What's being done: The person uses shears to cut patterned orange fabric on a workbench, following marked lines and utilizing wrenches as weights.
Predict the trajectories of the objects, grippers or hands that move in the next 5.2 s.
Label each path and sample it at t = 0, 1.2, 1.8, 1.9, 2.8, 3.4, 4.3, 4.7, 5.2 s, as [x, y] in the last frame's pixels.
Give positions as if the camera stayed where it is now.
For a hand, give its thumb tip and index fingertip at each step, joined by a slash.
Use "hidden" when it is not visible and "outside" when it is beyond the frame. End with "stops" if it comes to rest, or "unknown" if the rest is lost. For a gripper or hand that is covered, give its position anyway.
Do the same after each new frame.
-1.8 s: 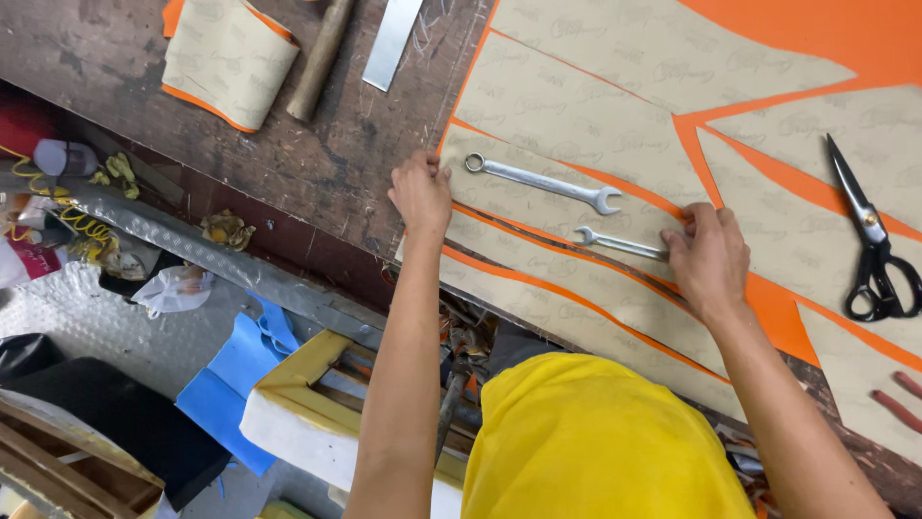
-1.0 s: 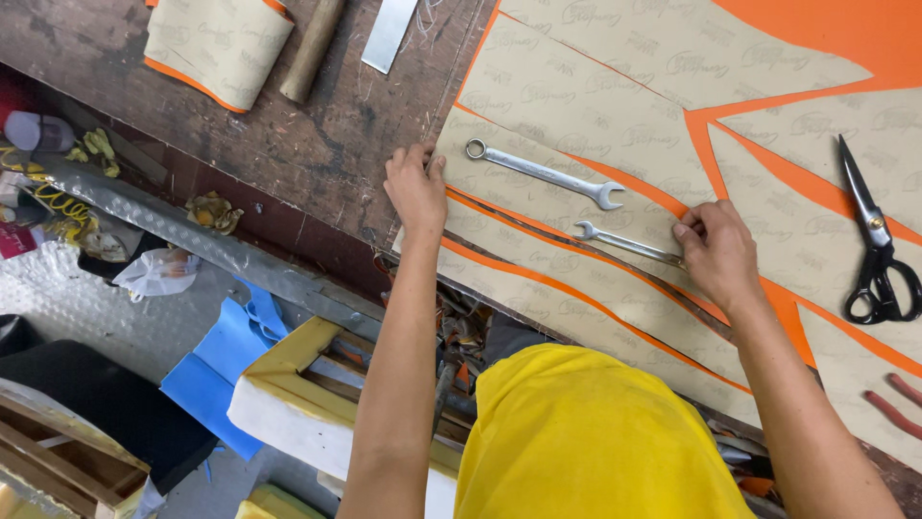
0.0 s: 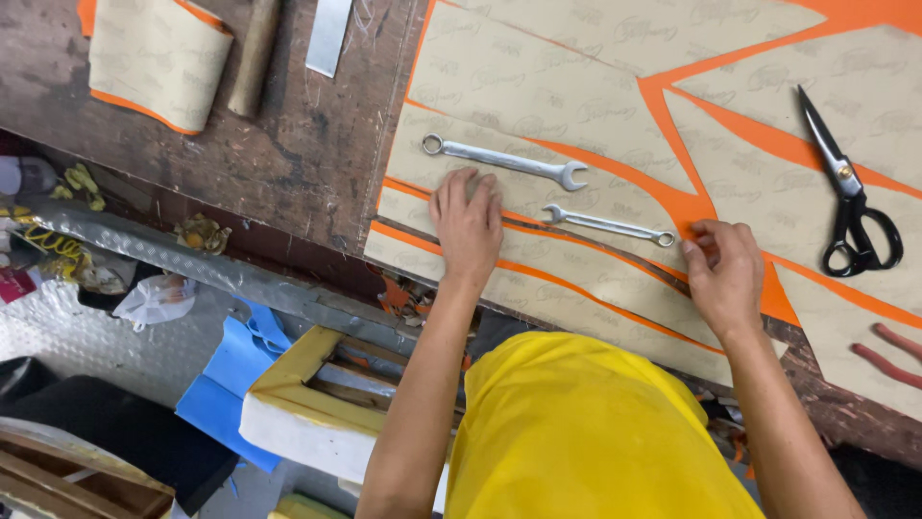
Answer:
curved beige pattern piece: [536, 182] [548, 171] [551, 171] [551, 171] [551, 171] [551, 171] [553, 221] [548, 214] [543, 212]
left hand: [496, 197]/[491, 178] [502, 142]/[497, 104] [543, 114]/[531, 68] [544, 113]/[530, 67] [566, 76]/[560, 26] [591, 215]/[612, 193] [560, 209]/[574, 189] [556, 186]/[569, 183] [554, 185]/[573, 180]
right hand: [689, 245]/[698, 227] [675, 208]/[672, 175] [674, 206]/[674, 173] [674, 206]/[675, 174] [672, 210]/[674, 176] [807, 263]/[834, 231] [661, 276]/[672, 256] stops

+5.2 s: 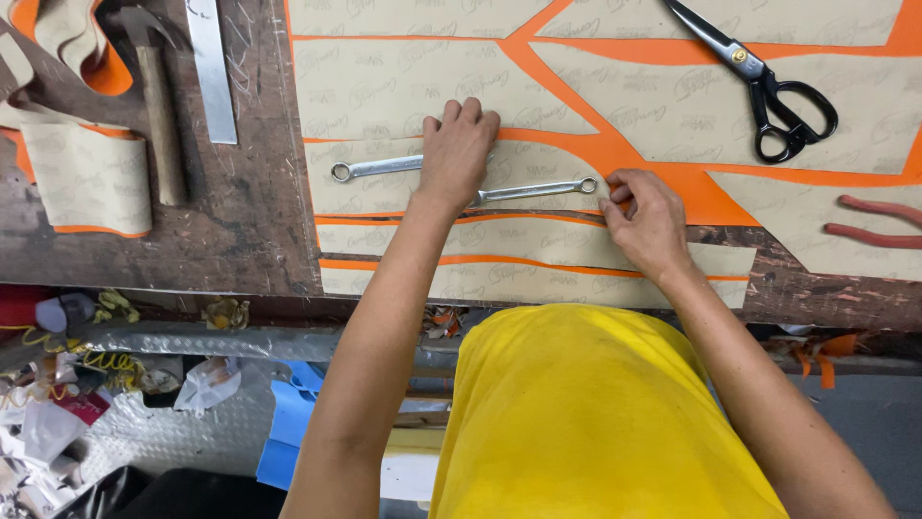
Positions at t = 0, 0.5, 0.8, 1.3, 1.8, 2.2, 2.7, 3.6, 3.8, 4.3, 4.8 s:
black-handled shears: [749, 66] [749, 66] [749, 66] [749, 66] [749, 66] [749, 66] [749, 66] [755, 79] [734, 137] [673, 331] [653, 315]
left hand: [471, 148]/[487, 136] [465, 154]/[483, 130] [463, 156]/[482, 133] [372, 196]/[332, 183] [383, 199]/[324, 178] [420, 201]/[365, 194] [446, 204]/[417, 179] [546, 199]/[568, 176] [577, 218]/[599, 197] [580, 221]/[596, 209] [580, 218]/[594, 205]
right hand: [602, 205]/[611, 180] [602, 203]/[607, 175] [600, 204]/[606, 177] [600, 210]/[608, 185] [602, 207]/[610, 182] [599, 206]/[611, 184] [666, 188]/[673, 177] [785, 154]/[806, 118] [762, 202]/[753, 189] [699, 396]/[672, 382] [669, 371]/[651, 356]

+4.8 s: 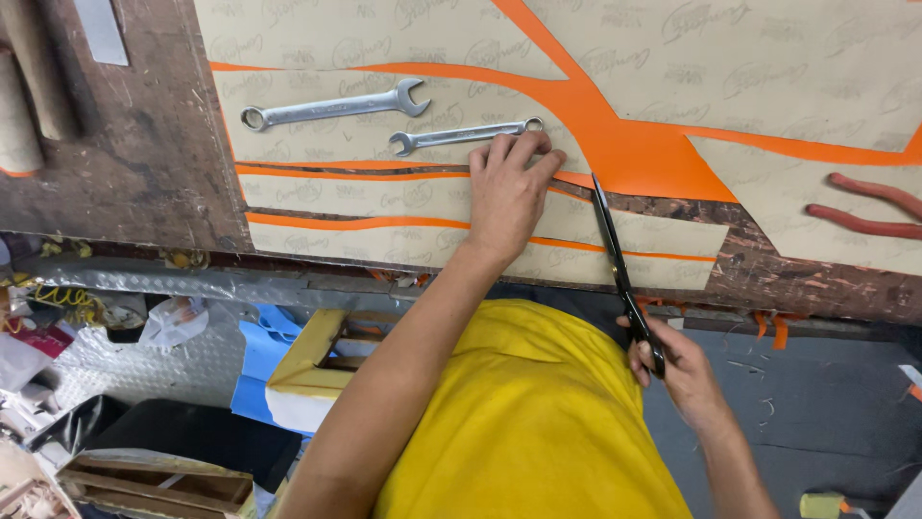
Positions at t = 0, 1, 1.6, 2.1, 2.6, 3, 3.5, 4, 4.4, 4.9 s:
black-handled shears: [624, 281] [623, 253] [627, 252] [629, 245] [627, 231] [633, 208] [638, 173] [624, 139] [629, 124] [640, 95]
left hand: [543, 173]/[559, 157] [539, 174]/[558, 154] [540, 176]/[558, 157] [541, 177]/[557, 157] [544, 174]/[555, 157] [542, 173]/[557, 156] [551, 161]/[556, 145] [554, 157]/[556, 143] stops
right hand: [637, 342]/[621, 323] [647, 329]/[628, 306] [654, 323]/[632, 303] [654, 319]/[639, 297] [669, 310]/[650, 280] [679, 285]/[660, 260] [711, 250]/[690, 224] [710, 209]/[689, 195] [731, 179]/[706, 168] [765, 134]/[735, 119]

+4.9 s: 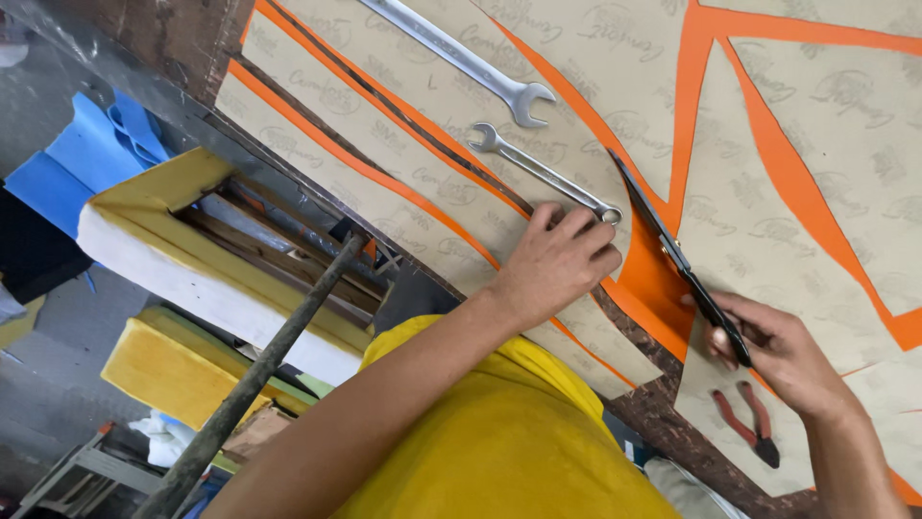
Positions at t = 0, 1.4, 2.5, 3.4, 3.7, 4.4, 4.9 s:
black-handled shears: [677, 258] [662, 176] [641, 142] [600, 105] [582, 79] [535, 33] outside
left hand: [593, 265]/[602, 256] [606, 262]/[611, 253] [445, 85]/outside [445, 88]/outside [446, 90]/outside stops
right hand: [713, 333]/[700, 302] [706, 254]/[685, 226] [684, 214]/[668, 191] [635, 169]/[627, 157] [615, 143]/[607, 135] [571, 95]/[567, 98] [530, 65]/[529, 68]

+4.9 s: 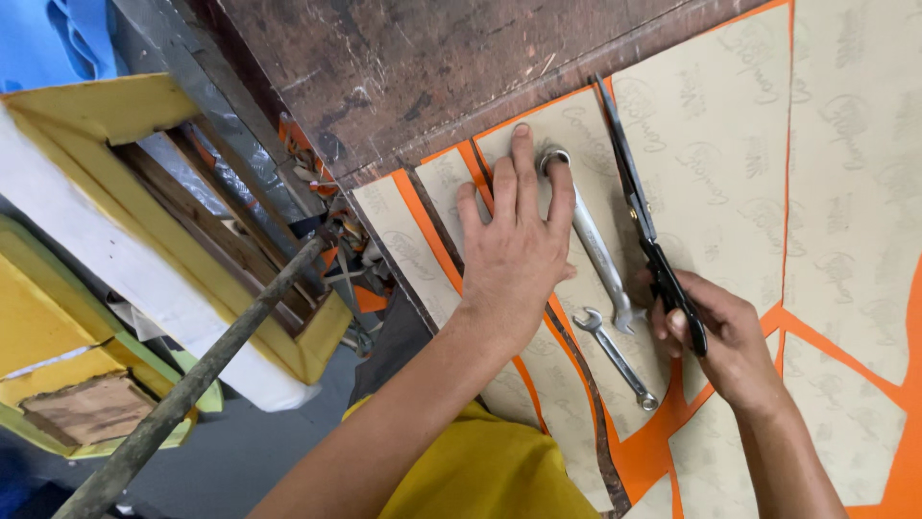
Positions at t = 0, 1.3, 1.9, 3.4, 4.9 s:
black-handled shears: [644, 222] [657, 451] [645, 425] [635, 398] [633, 374]
left hand: [569, 272]/[555, 166] [622, 328]/[623, 249] [621, 325]/[629, 255] [614, 308]/[628, 250] [596, 279]/[622, 246]
right hand: [664, 312]/[642, 286] [680, 518]/[655, 484] [663, 488]/[647, 457] [655, 467]/[641, 436] [651, 437]/[639, 407]

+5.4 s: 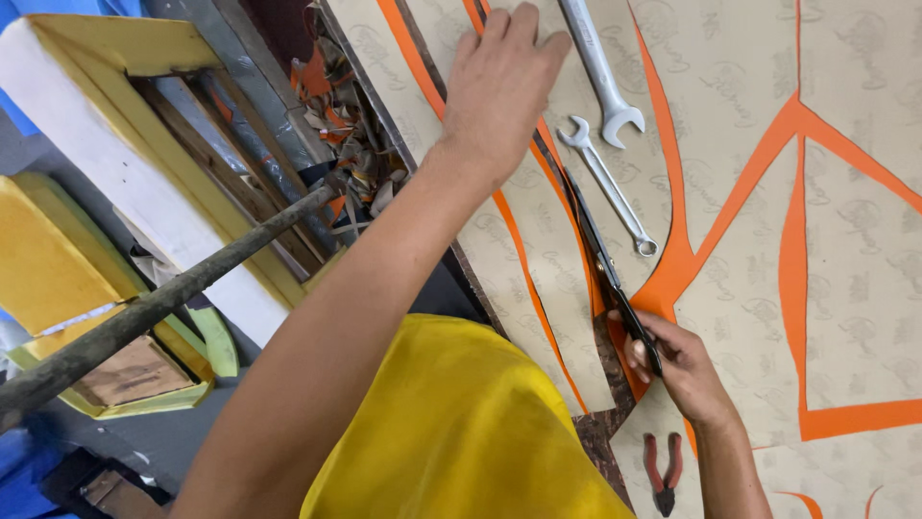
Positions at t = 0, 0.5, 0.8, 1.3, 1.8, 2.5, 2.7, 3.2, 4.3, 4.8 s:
black-handled shears: [608, 272] [604, 258] [598, 243] [585, 222] [576, 200] [561, 160] [555, 153] [544, 139] [524, 98] [687, 184]
left hand: [531, 91]/[560, 42] [534, 75]/[566, 33] [526, 65]/[559, 22] [515, 26]/outside outside outside outside outside outside outside
right hand: [630, 339]/[615, 317] [622, 319]/[607, 302] [615, 307]/[600, 291] [608, 292]/[593, 274] [600, 277]/[583, 255] [582, 236]/[569, 219] [575, 222]/[563, 210] [566, 202]/[552, 191] [542, 162]/[531, 153] [680, 261]/[656, 245]

